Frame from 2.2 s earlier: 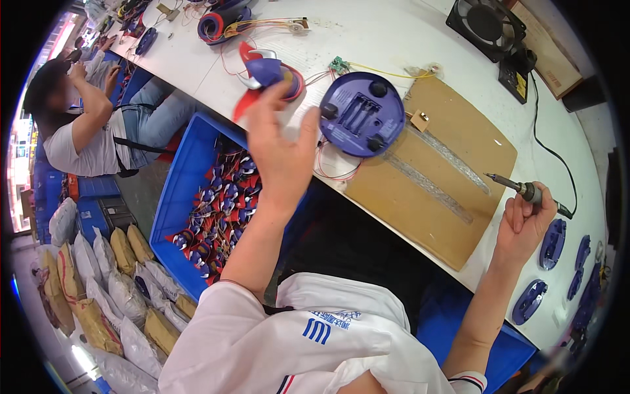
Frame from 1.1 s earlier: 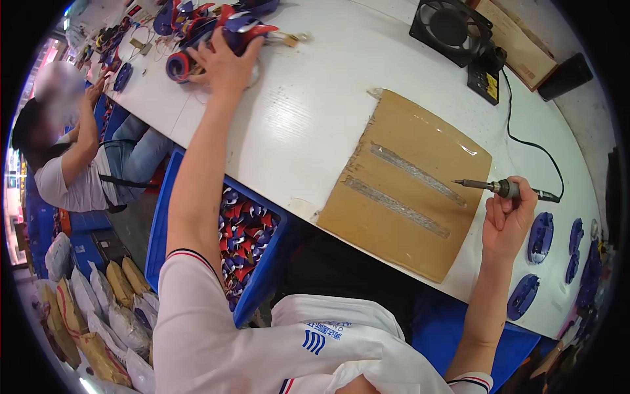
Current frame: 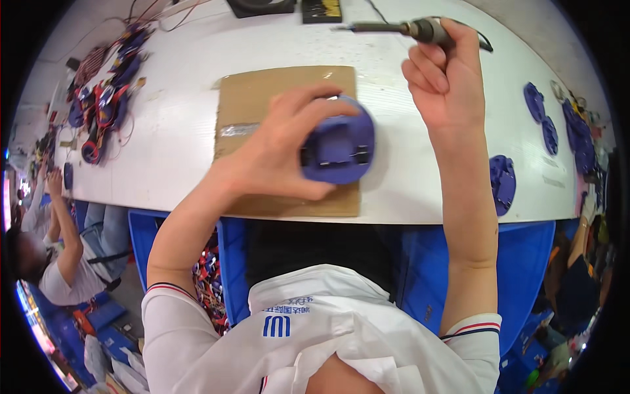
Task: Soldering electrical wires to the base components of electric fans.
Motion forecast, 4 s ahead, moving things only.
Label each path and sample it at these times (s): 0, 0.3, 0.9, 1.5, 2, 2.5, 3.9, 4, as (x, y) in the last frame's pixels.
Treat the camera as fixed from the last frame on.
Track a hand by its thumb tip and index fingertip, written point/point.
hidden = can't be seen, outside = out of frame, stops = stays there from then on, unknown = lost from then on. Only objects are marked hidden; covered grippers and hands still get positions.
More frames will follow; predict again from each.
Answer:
soldering iron with grey grip: (429, 30) (392, 64) (422, 57) (420, 60) (401, 72) (392, 73) (370, 102) (367, 106)
round purple plastic base: (337, 141) (297, 145) (288, 146) stops
purple and red winged shell with wires: hidden hidden hidden (188, 321) (64, 238) (134, 111) (148, 134) (148, 134)
left hand: (328, 177)/(358, 116) (297, 183)/(285, 111) (190, 295)/(188, 297) (194, 326)/(186, 325) (69, 247)/(50, 208) (148, 112)/(136, 94) (223, 172)/(221, 173) (258, 185)/(253, 177)
right hand: (443, 19)/(428, 29) (405, 53)/(391, 60) (420, 57)/(425, 62) (424, 60)/(420, 64) (411, 65)/(402, 71) (403, 66)/(395, 73) (385, 82)/(366, 88) (383, 86)/(363, 93)

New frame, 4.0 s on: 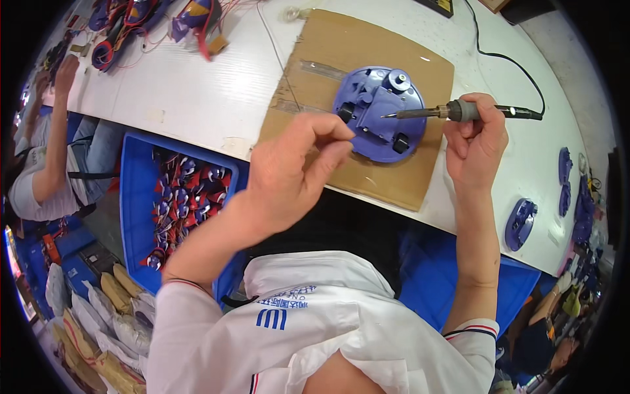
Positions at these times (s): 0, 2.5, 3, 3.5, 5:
soldering iron with grey grip: (464, 110) (450, 118) (450, 117) (458, 116) (469, 114)
left hand: (327, 144)/(329, 133) (343, 149)/(342, 161) (344, 148)/(342, 159) (343, 148)/(341, 159) (199, 20)/(187, 15)
right hand: (485, 101)/(466, 97) (472, 105)/(452, 101) (472, 105)/(451, 101) (480, 104)/(459, 99) (489, 103)/(473, 102)

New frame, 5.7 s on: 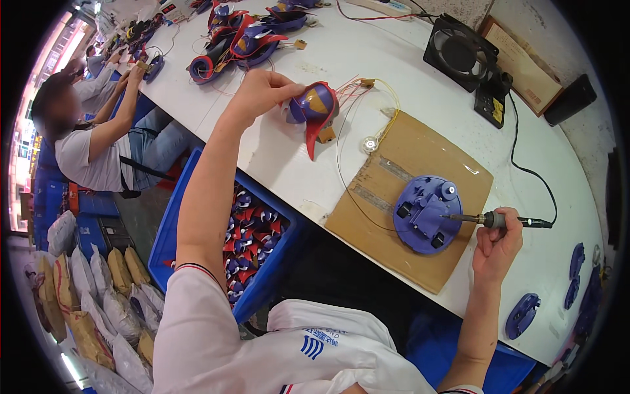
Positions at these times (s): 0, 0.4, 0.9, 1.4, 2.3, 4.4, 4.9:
left hand: (293, 85)/(295, 90) (288, 36)/(293, 31) (321, 8)/outside (375, 42)/(401, 37) (429, 197)/(422, 219) unknown

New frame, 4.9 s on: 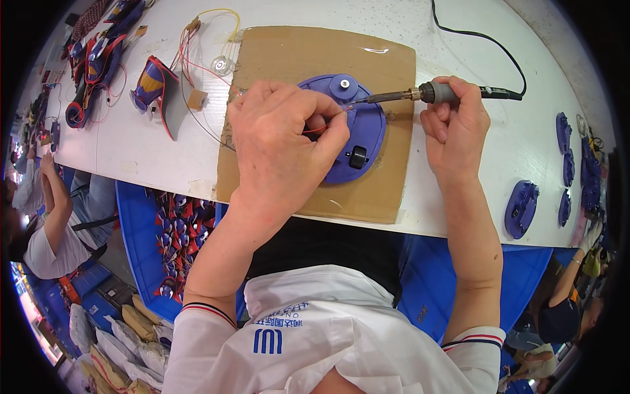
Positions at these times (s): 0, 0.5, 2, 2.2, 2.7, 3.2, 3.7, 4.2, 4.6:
soldering iron with grey grip: (439, 93) (441, 92) hidden (461, 84) (461, 82) outside (540, 59) (475, 67) (482, 60)
round purple plastic base: (339, 129) (339, 129) (339, 129) (339, 129) (147, 51) (136, 51) stops
round purple plastic base: (521, 209) (521, 209) (521, 209) (521, 209) (521, 209) (521, 209) (417, 153) (315, 125) (315, 125)
purple and red winged shell with wires: (154, 85) (154, 85) (170, 65) (153, 70) (153, 46) (122, 46) stops
left hand: (329, 118)/(331, 126) (330, 120)/(330, 124) (180, 64)/(155, 55) (177, 57)/(128, 56) (177, 46)/(141, 27) (497, 197)/(525, 169) (401, 195)/(440, 132) (144, 204)/(137, 201) (207, 288)/(197, 287)

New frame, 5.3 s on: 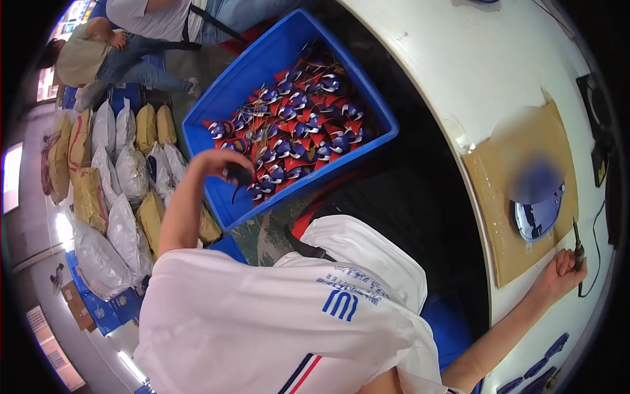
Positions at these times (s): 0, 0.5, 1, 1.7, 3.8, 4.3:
soldering iron with grey grip: (579, 255) (575, 252) (576, 255) (578, 259) (559, 247) (563, 252)
purple and red winged shell with wires: (237, 173) (178, 29) outside (438, 2) stops
left hand: (241, 165)/(245, 168) (135, 26)/outside unknown
right hand: (582, 257)/(577, 258) (581, 255)/(577, 252) (582, 260)/(579, 256) (583, 265)/(582, 255) (573, 253)/(569, 240) (576, 258)/(572, 243)

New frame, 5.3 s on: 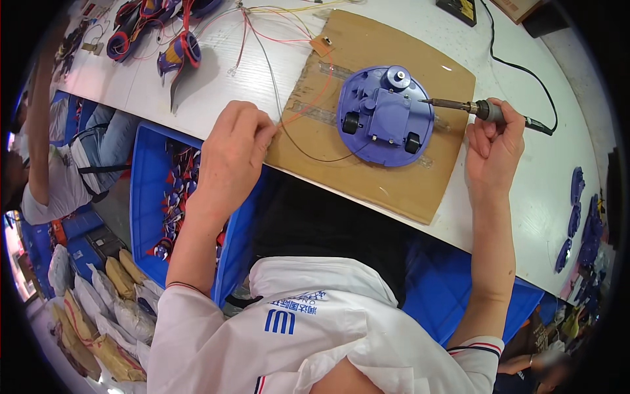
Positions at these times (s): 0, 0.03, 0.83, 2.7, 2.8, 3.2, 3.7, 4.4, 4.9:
round purple plastic base: (385, 116) (385, 116) (385, 116) (385, 116) (385, 116) (385, 116) (385, 116) (283, 58) (286, 52)
purple and red winged shell with wires: (179, 55) (179, 55) (179, 55) (179, 55) (179, 55) (179, 55) (179, 55) (179, 55) (259, 40)
left hand: (259, 133)/(260, 120) (257, 133)/(258, 118) (370, 90)/(368, 71) (368, 106)/(375, 106) (368, 107)/(375, 105) (368, 106)/(376, 104) (376, 115)/(379, 93) (228, 57)/(202, 38) (293, 50)/(235, 18)

